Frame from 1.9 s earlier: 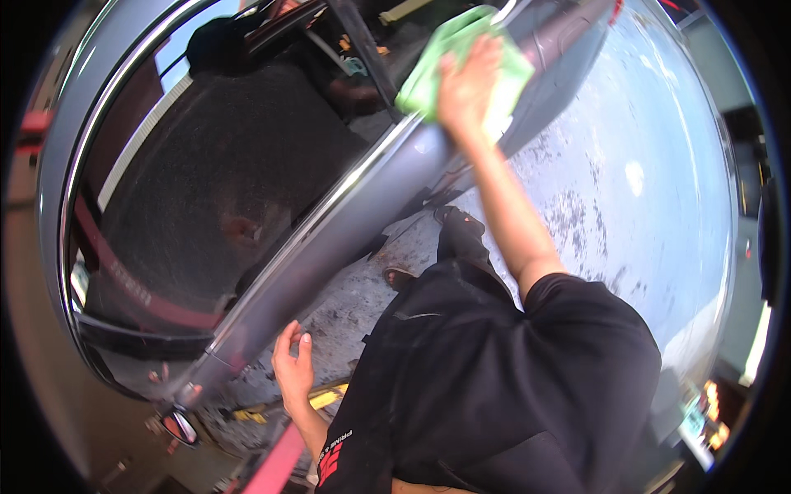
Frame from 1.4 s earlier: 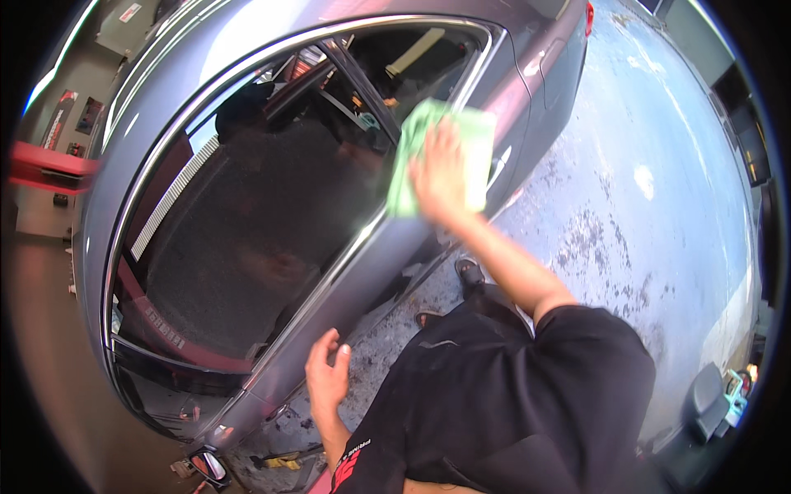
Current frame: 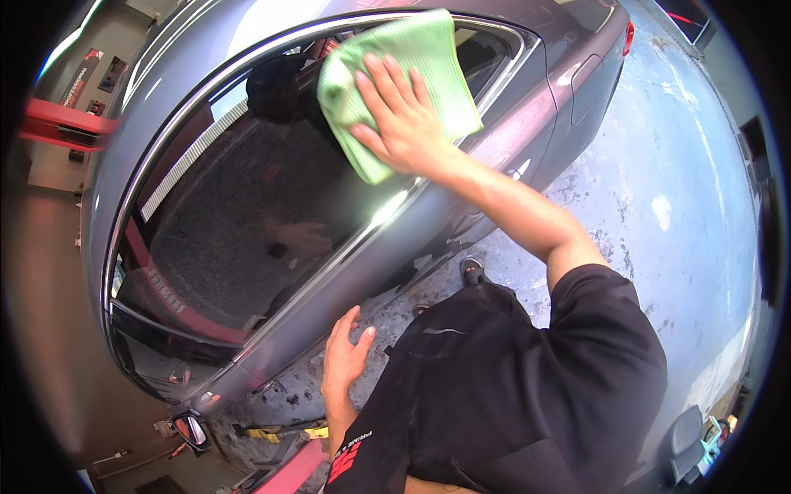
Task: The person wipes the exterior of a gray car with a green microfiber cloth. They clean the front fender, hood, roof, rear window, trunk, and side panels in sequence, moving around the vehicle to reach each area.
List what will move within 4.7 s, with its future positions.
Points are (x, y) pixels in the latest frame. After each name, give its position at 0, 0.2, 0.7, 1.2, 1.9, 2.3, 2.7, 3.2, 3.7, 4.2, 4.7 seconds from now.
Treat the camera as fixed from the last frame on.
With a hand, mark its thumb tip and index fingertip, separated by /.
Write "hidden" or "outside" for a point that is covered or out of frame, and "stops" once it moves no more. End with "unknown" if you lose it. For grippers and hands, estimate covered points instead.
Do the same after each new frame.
green microfiber cloth: (398, 91) (427, 147) (447, 165) (522, 107) (518, 79) (475, 147) (506, 107) (458, 63) (518, 83) (527, 70) (491, 123)
left hand: (372, 331)/(354, 309) (366, 340)/(348, 320) (362, 328)/(346, 302) (363, 337)/(350, 310) (380, 338)/(366, 312) (394, 332)/(380, 308) (410, 331)/(394, 307) (411, 319)/(397, 295) (409, 335)/(395, 312) (410, 334)/(395, 313) (410, 342)/(394, 320)
right hand: (356, 132)/(363, 79) (387, 176)/(391, 125) (414, 191)/(408, 156) (504, 97)/(518, 76) (495, 78)/(496, 63) (449, 150)/(463, 113) (483, 94)/(505, 71) (426, 82)/(437, 41) (497, 72)/(515, 55) (507, 54)/(525, 40) (461, 135)/(479, 96)

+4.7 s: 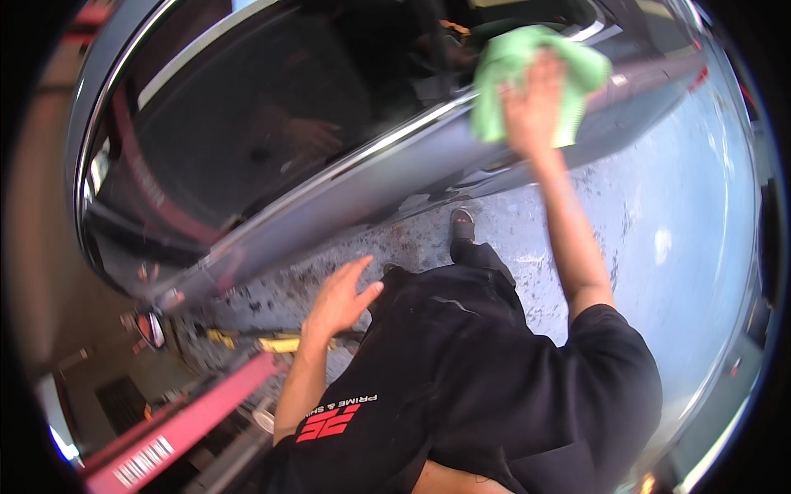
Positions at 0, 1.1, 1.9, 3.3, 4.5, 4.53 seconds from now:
green microfiber cloth: (536, 84) (471, 133) (389, 173) (119, 199) (118, 203) (130, 212)
left hand: (379, 285)/(369, 256) (277, 318)/(266, 296) (274, 326)/(269, 306) (243, 321)/(242, 301) (228, 330)/(233, 307) (229, 330)/(232, 307)
right hand: (499, 84)/(533, 52) (435, 126)/(473, 90) (362, 156)/(397, 128) (121, 206)/(95, 195) (115, 206)/(91, 189) (131, 215)/(106, 200)

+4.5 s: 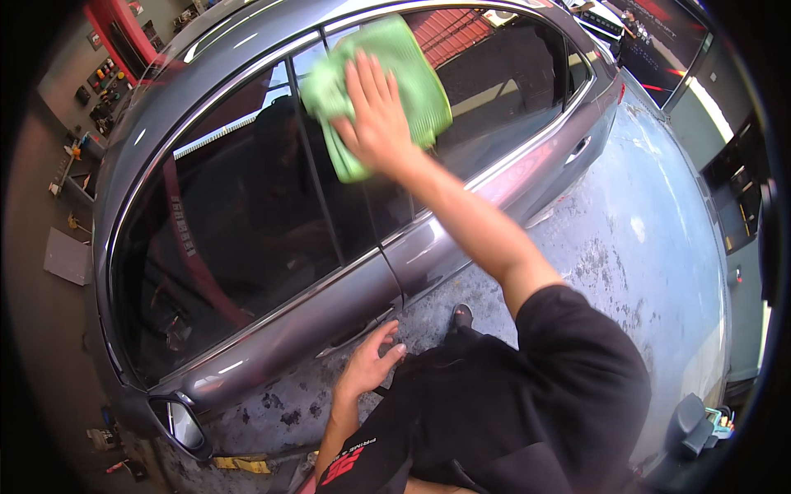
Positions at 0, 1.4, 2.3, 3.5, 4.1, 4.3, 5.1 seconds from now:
green microfiber cloth: (377, 96) (341, 69) (358, 147) (480, 271) (553, 250) (560, 250) (563, 236)
left hand: (403, 348)/(393, 323) (370, 52)/(321, 36) (394, 130)/(355, 96) (445, 283)/(444, 225) (507, 271)/(516, 225) (513, 265)/(525, 221) (518, 237)/(528, 184)
right hand: (334, 119)/(351, 63) (424, 2)/outside (337, 4)/outside (545, 292)/(515, 236) (605, 246)/(575, 244) (611, 235)/(584, 244) (604, 262)/(590, 238)

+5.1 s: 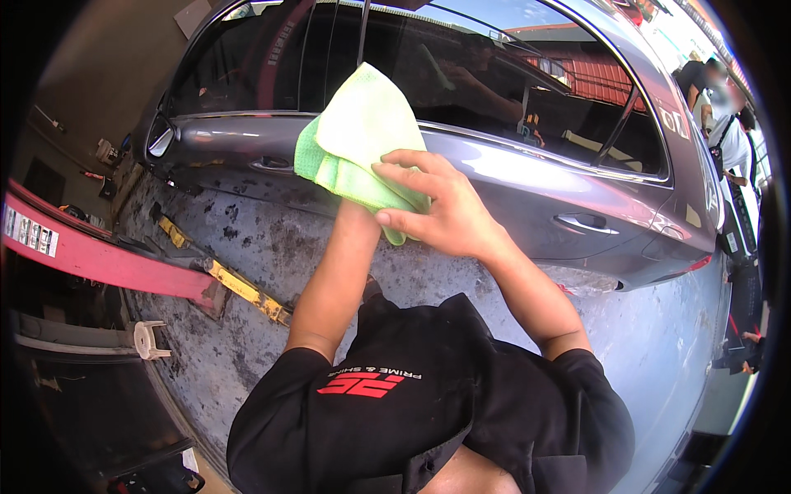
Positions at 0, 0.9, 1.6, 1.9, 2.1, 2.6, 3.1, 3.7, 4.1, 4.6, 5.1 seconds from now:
green microfiber cloth: (363, 148) (441, 204) (486, 257) (491, 282) (498, 262) (500, 266) (486, 245) (458, 223) (431, 194) (372, 145) (336, 133)
left hand: (335, 122)/(381, 98) (361, 195)/(411, 177) (436, 210)/(456, 238) (459, 245)/(467, 257) (449, 236)/(453, 234) (452, 242)/(465, 254) (453, 212)/(459, 212) (407, 191)/(401, 178) (384, 180)/(377, 161) (327, 115)/(330, 117) (282, 147)/(311, 128)
right hand: (387, 219)/(381, 169) (541, 178)/(497, 147) (523, 234)/(499, 236) (509, 254)/(495, 266) (524, 274)/(502, 265) (529, 262)/(513, 253) (526, 237)/(515, 236) (514, 218)/(505, 224) (487, 171)/(494, 180) (413, 119)/(411, 112) (368, 67)/(375, 74)

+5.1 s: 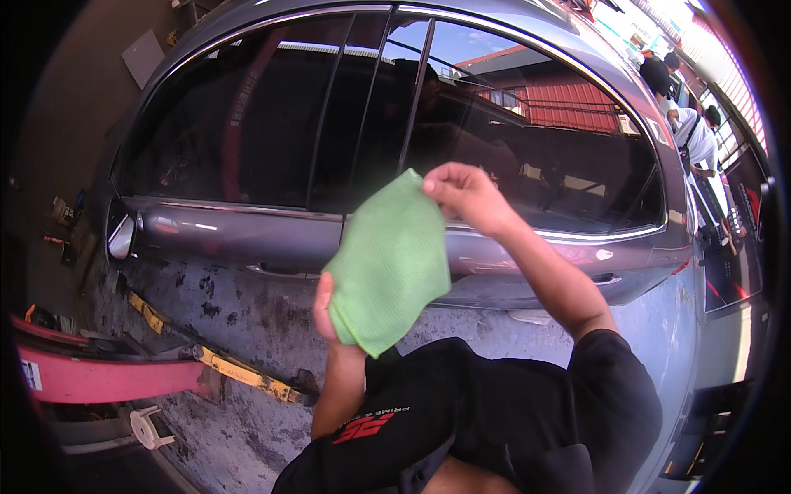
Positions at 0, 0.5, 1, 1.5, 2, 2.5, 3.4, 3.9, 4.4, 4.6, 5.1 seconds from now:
green microfiber cloth: (388, 264) (374, 84) (378, 141) (374, 112) (379, 112) (341, 205) (385, 194) (417, 68) (374, 208) (458, 233) (515, 336)
left hand: (307, 276)/(341, 247) (415, 117)/(405, 67) (416, 145)/(392, 104) (419, 90)/(369, 57) (424, 82)/(369, 57) (338, 175)/(330, 171) (379, 163)/(342, 180) (438, 29)/(379, 14) (366, 189)/(355, 182) (455, 221)/(456, 208) (510, 303)/(519, 306)
right hand: (429, 179)/(428, 181) outside outside outside outside outside outside outside unknown

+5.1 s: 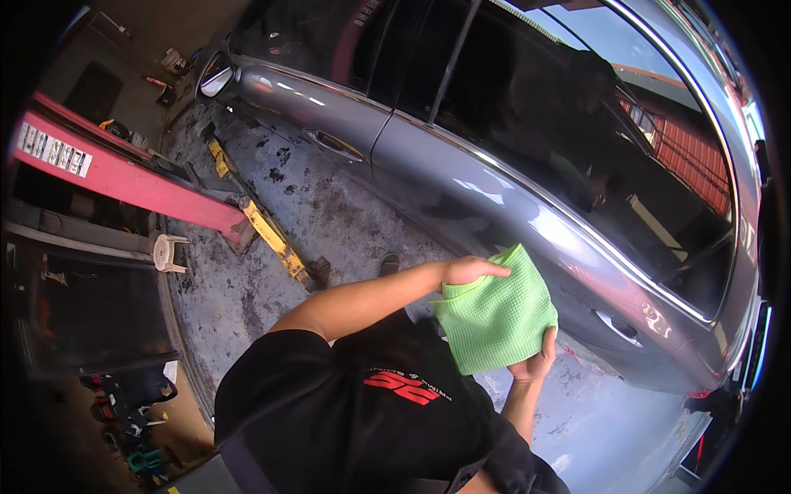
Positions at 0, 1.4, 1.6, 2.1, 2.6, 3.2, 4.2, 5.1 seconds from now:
green microfiber cloth: (497, 312) (456, 194) (375, 233) (300, 169) (304, 106) (286, 93) (267, 83) (275, 88)
left hand: (507, 269)/(518, 284) (304, 246)/(303, 235) (327, 223)/(328, 176) (293, 170)/(303, 161) (329, 97)/(321, 88) (306, 91)/(298, 82) (284, 62)/(272, 64) (289, 76)/(278, 72)
right hand: (560, 335)/(537, 306) (444, 198)/(451, 178) (380, 220)/(383, 220) (429, 242)/(439, 232) (464, 260)/(471, 254) (379, 196)/(392, 193) (342, 181)/(359, 181) (339, 178)/(353, 178)

